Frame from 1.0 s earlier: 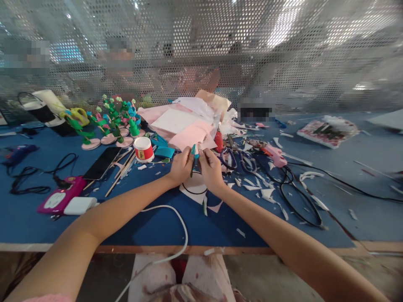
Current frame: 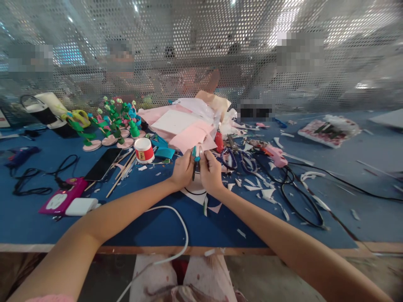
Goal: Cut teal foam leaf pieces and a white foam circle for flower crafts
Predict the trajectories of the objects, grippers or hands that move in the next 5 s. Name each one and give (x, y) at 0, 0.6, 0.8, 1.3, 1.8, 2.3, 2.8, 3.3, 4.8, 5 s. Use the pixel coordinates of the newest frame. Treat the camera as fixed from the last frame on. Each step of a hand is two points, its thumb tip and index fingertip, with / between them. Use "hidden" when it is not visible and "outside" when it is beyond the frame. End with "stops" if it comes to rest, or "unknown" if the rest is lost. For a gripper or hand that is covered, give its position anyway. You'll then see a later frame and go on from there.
small teal foam piece: (197, 159) (194, 154) (195, 155) (200, 153) (195, 153) (200, 153) (197, 159) (196, 160) (192, 179) (189, 179)
left hand: (195, 155)/(197, 157) (191, 156)/(191, 158) (190, 157)/(193, 155) (192, 160)/(195, 141) (198, 161)/(201, 145) (191, 156)/(198, 149) (194, 156)/(194, 161) (193, 158)/(194, 163) (178, 144)/(180, 149) (174, 143)/(177, 149)
right hand: (201, 154)/(203, 165) (196, 156)/(197, 162) (194, 159)/(195, 163) (200, 156)/(196, 156) (201, 154)/(199, 161) (202, 150)/(205, 161) (197, 153)/(200, 164) (197, 155)/(199, 166) (194, 160)/(203, 166) (186, 183)/(193, 178)

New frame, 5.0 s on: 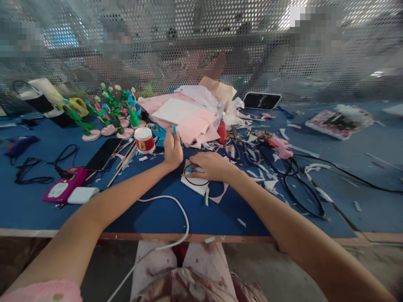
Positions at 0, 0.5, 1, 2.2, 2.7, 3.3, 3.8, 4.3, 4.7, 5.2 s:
small teal foam piece: (190, 169) (200, 147) (202, 144) (200, 148) stops
left hand: (176, 132)/(179, 139) (197, 137)/(195, 146) (196, 142)/(202, 141) (199, 143)/(197, 150) (195, 144)/(195, 151) (196, 142)/(196, 149) (195, 143)/(193, 151) (198, 143)/(197, 151) stops
right hand: (187, 174)/(194, 168) (200, 150)/(204, 151) (201, 147)/(202, 149) (202, 143)/(205, 152) (201, 146)/(202, 154) (203, 147)/(203, 154) (204, 144)/(204, 152) (204, 143)/(205, 154) stops

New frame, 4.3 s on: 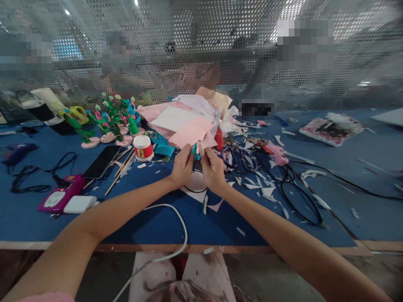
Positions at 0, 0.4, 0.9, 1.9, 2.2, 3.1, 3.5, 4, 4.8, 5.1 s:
small teal foam piece: (197, 157) (197, 158) (198, 157) (197, 157) (195, 140) hidden hidden hidden hidden hidden
white foam piece with black ring: (195, 183) (195, 183) (195, 183) (195, 183) (195, 183) (193, 181) (197, 148) (186, 139) (193, 129) (191, 138)
pink foam scrap with round cutout: (215, 206) (215, 206) (215, 206) (215, 206) (215, 206) (215, 206) (215, 206) (220, 200) (218, 158) (216, 159)
left hand: (196, 152)/(195, 159) (197, 152)/(198, 158) (198, 151)/(197, 158) (201, 165)/(196, 155) (196, 142)/(196, 138) unknown
right hand: (201, 151)/(203, 162) (201, 154)/(203, 164) (202, 153)/(204, 163) (206, 151)/(202, 159) (210, 139)/(210, 152) (196, 181)/(196, 163) (197, 150)/(204, 148) (235, 204)/(212, 188) (216, 151)/(217, 143) (218, 147)/(220, 137)

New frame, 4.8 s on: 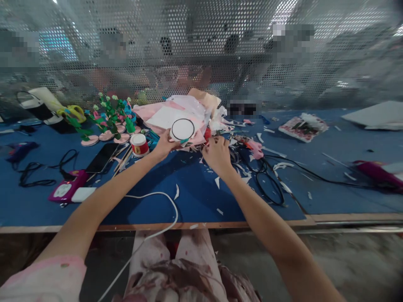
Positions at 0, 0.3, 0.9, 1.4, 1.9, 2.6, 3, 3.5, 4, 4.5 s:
white foam piece with black ring: (183, 129) (182, 137) (188, 144) (174, 122) (184, 139) (185, 139) (180, 135) (181, 135) (181, 136) (184, 141)
red-handled scissors: (208, 133) (208, 133) (208, 133) (208, 133) (208, 134) (208, 120) (211, 129) (221, 125) (219, 128) (202, 134)
left hand: (185, 143)/(178, 130) (184, 149)/(176, 133) (183, 162)/(193, 143) (177, 138)/(173, 128) (184, 152)/(181, 130) (184, 152)/(181, 130) (183, 145)/(176, 126) (183, 145)/(176, 126) (182, 145)/(175, 127) (180, 143)/(181, 132)

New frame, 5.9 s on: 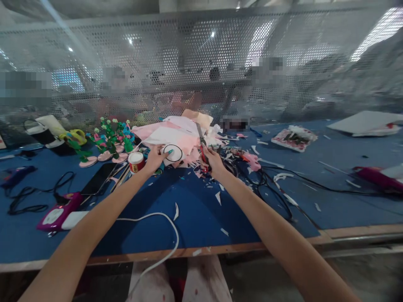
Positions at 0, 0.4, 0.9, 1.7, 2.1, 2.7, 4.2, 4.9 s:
red-handled scissors: (203, 147) (191, 151) (189, 158) (189, 161) (189, 160) (190, 161) (186, 161) (183, 161)
right hand: (200, 145)/(199, 150) (189, 156)/(189, 152) (187, 165)/(185, 155) (189, 164)/(183, 155) (189, 165)/(183, 156) (189, 165)/(183, 156) (186, 165)/(183, 161) (187, 163)/(184, 171)

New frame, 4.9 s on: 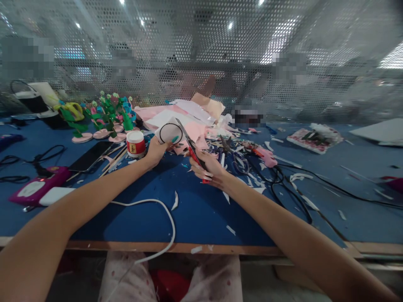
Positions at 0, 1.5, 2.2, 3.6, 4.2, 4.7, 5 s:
white foam piece with black ring: (171, 134) (175, 138) (178, 140) (178, 142) (175, 142) stops
left hand: (178, 140)/(173, 132) (179, 142)/(168, 130) (182, 147)/(172, 133) (182, 148)/(174, 137) (179, 146)/(171, 135) stops

